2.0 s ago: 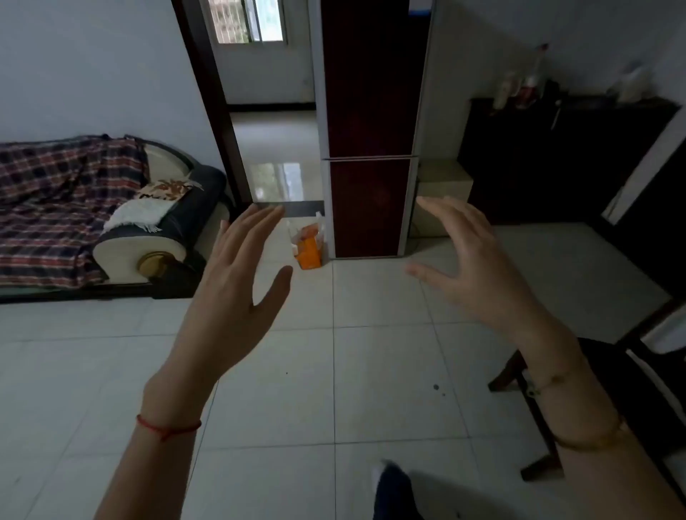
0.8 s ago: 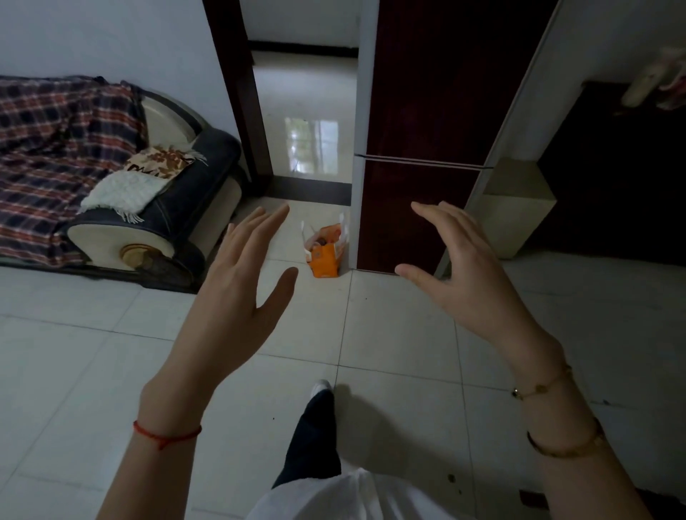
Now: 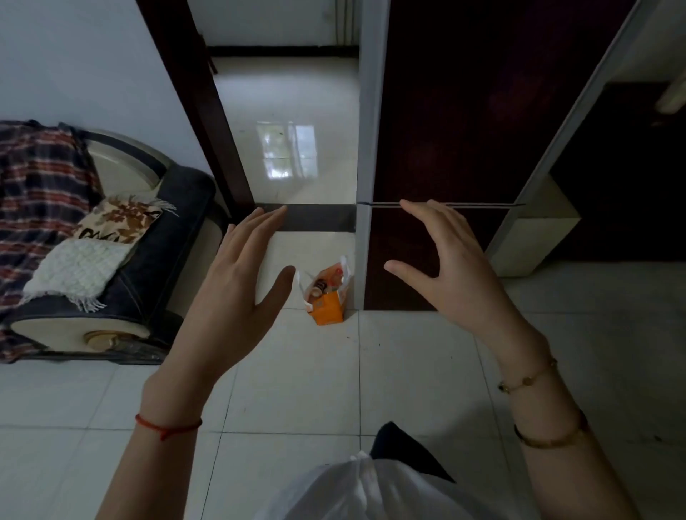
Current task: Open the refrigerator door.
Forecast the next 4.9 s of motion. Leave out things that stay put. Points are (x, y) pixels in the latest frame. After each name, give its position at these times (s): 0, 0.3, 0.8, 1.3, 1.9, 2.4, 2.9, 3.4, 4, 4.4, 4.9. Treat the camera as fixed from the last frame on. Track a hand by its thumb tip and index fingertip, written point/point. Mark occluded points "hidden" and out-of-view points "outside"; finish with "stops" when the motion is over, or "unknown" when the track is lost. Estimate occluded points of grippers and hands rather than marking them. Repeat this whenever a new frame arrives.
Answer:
dark red upper refrigerator door: (477, 86) (477, 86) (477, 86) (477, 86) (477, 86) (472, 13) (464, 18) (464, 33) (529, 43) (581, 51) (648, 47)
left hand: (292, 271)/(281, 212) (301, 228)/(294, 180) (325, 134)/(320, 97) (347, 86)/(339, 53) (365, 59)/(360, 30) (364, 56)/(361, 33) (361, 61)/(362, 45) (373, 74)/(384, 55) (421, 83)/(443, 38) (478, 127)/(512, 79) (554, 167)/(600, 120)
right hand: (388, 260)/(404, 200) (382, 219)/(398, 173) (387, 129)/(396, 95) (382, 88)/(392, 59) (369, 51)/(381, 16) (369, 46)/(382, 20) (362, 49)/(377, 14) (392, 66)/(419, 23) (473, 105)/(475, 64) (515, 127)/(565, 90) (612, 148)/outside

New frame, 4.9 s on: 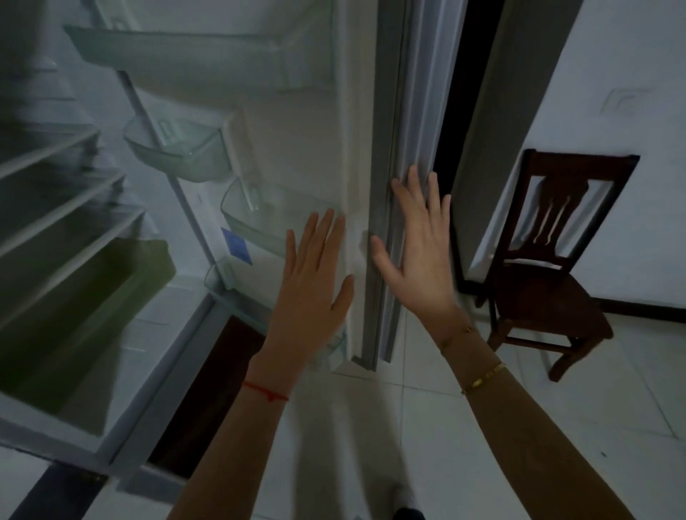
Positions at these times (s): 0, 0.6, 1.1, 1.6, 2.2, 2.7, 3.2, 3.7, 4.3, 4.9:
dark red upper refrigerator door: (279, 150) (308, 122) (299, 110) (290, 98) (271, 94) (265, 95) (273, 88) (301, 91) stops
left hand: (349, 270)/(336, 219) (398, 215)/(385, 173) (408, 183)/(401, 143) (397, 152)/(392, 121) (374, 128)/(364, 106) (365, 124)/(349, 101) (370, 118)/(349, 95) (370, 123)/(347, 100) (362, 186)/(332, 163) (323, 384)/(266, 382)
right hand: (375, 231)/(398, 180) (424, 174)/(439, 130) (423, 141)/(434, 106) (406, 115)/(411, 90) (377, 98)/(374, 78) (370, 99)/(369, 72) (378, 97)/(374, 73) (387, 98)/(379, 79) (365, 160)/(346, 137) (313, 305)/(277, 291)

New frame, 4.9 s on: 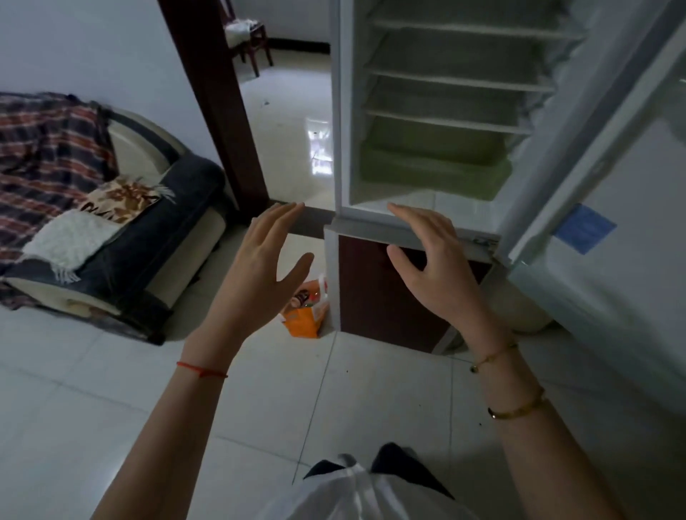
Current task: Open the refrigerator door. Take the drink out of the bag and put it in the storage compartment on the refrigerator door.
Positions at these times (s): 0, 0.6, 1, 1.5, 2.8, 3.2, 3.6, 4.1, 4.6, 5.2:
orange tote bag with white handles: (305, 311) (305, 311) (305, 311) (303, 299) (317, 325) (313, 321) (310, 314) (296, 293) (291, 276) (316, 294)
blue drink can: (301, 298) (301, 298) (301, 298) (301, 298) (301, 298) (301, 298) (291, 285) (273, 247) (266, 224) (291, 233)
water bottle with red cap and blue label: hidden hidden hidden hidden (308, 277) (308, 277) (299, 268) (287, 228) (285, 202) (305, 234)
water bottle with red cap and red label: hidden hidden hidden hidden (300, 290) (300, 290) (290, 280) (274, 241) (273, 214) (285, 235)
water bottle with green cap: hidden hidden hidden hidden (303, 297) (303, 297) (298, 290) (285, 252) (287, 224) (291, 253)
left hand: (310, 256)/(300, 203) (246, 242)/(236, 210) (246, 227)/(240, 211) (254, 249)/(252, 250) (278, 295)/(275, 304) (275, 278)/(275, 282) (276, 261)/(276, 266) (253, 199)/(256, 210) (242, 149)/(249, 157) (283, 146)/(294, 158)
right hand: (390, 245)/(393, 205) (314, 223)/(309, 198) (294, 219)/(291, 206) (293, 239)/(297, 236) (312, 275)/(310, 277) (311, 274)/(311, 278) (306, 267)/(306, 274) (294, 237)/(295, 243) (298, 205)/(305, 218) (333, 236)/(342, 242)

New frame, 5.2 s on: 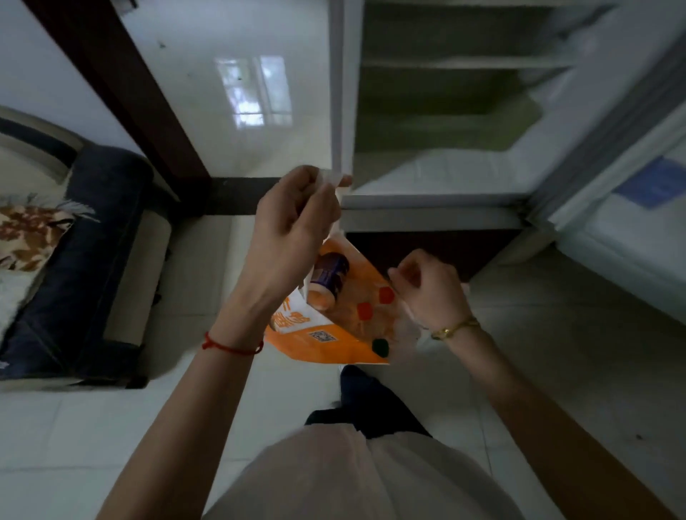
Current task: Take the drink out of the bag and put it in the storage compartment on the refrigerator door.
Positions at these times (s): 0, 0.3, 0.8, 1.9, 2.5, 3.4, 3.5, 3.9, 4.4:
orange tote bag with white handles: (338, 311) (414, 349) (598, 363) outside outside outside outside outside outside
blue drink can: (327, 280) (407, 304) (487, 295) outside outside outside stops
water bottle with red cap and blue label: (379, 303) hidden hidden outside outside outside (676, 290) (638, 294) (653, 280)
water bottle with red cap and red label: (355, 317) hidden hidden outside outside outside outside outside outside
water bottle with green cap: (375, 345) (461, 391) (625, 403) outside outside outside outside outside hidden
left hand: (327, 183)/(338, 192) (441, 207)/(461, 210) (665, 202)/outside outside outside outside outside outside outside
right hand: (388, 272)/(399, 275) (394, 294)/(398, 276) (494, 276)/(493, 267) outside outside (678, 293)/(683, 313) (654, 293)/(651, 296) (612, 297)/(610, 293) (624, 292)/(639, 303)

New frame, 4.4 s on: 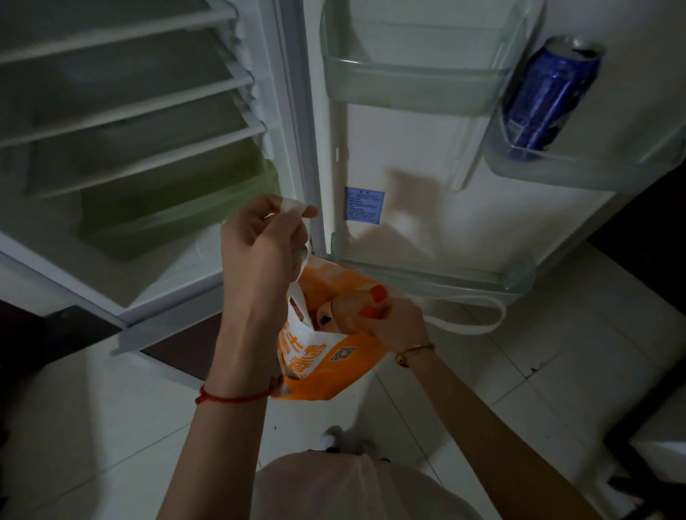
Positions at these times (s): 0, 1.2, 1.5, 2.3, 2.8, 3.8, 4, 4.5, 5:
orange tote bag with white handles: (327, 338) (299, 328) (298, 316) (308, 299) (317, 313) (318, 356) (314, 352) (324, 351) (314, 345)
water bottle with red cap and blue label: (362, 305) (364, 217) (360, 216) (350, 233) stops
water bottle with red cap and red label: (341, 316) (305, 308) (302, 296) (316, 280) (325, 294) (341, 333) (338, 321) (359, 296) (402, 227)
water bottle with green cap: hidden (338, 320) (331, 313) (343, 299) (352, 316) hidden hidden (367, 338) (346, 324)
left hand: (291, 215)/(313, 214) (255, 226)/(273, 222) (256, 224)/(273, 219) (273, 218)/(290, 219) (281, 219)/(299, 218) (280, 247)/(301, 246) (269, 242)/(287, 238) (282, 225)/(302, 222) (278, 230)/(293, 226)
right hand: (354, 320)/(372, 323) (374, 178)/(392, 166) (359, 191)/(374, 181) (348, 207)/(362, 201) (363, 275)/(374, 285) (360, 317)/(364, 335) (354, 307)/(355, 315) (368, 268)/(378, 258) (420, 192)/(431, 182)

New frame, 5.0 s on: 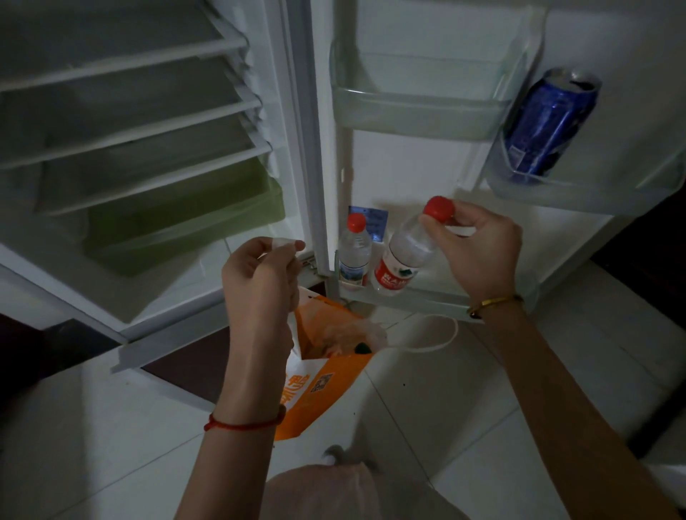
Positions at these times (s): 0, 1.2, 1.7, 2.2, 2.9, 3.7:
orange tote bag with white handles: (322, 367) (340, 346) (348, 370) (347, 390) (364, 382) (356, 340)
water bottle with red cap and red label: (408, 249) (388, 260) stops
water bottle with green cap: (354, 346) (373, 318) (377, 356) (381, 371) (432, 315) (438, 250)
left hand: (287, 251)/(301, 247) (321, 240)/(323, 244) (330, 254)/(331, 260) (325, 263)/(326, 268) (351, 245)/(359, 239) (335, 230)/(349, 235)
right hand: (425, 214)/(436, 204) (382, 240)/(400, 225) (374, 360)/(391, 358) (380, 371)/(376, 352) (438, 279)/(450, 272) (443, 234)/(453, 223)

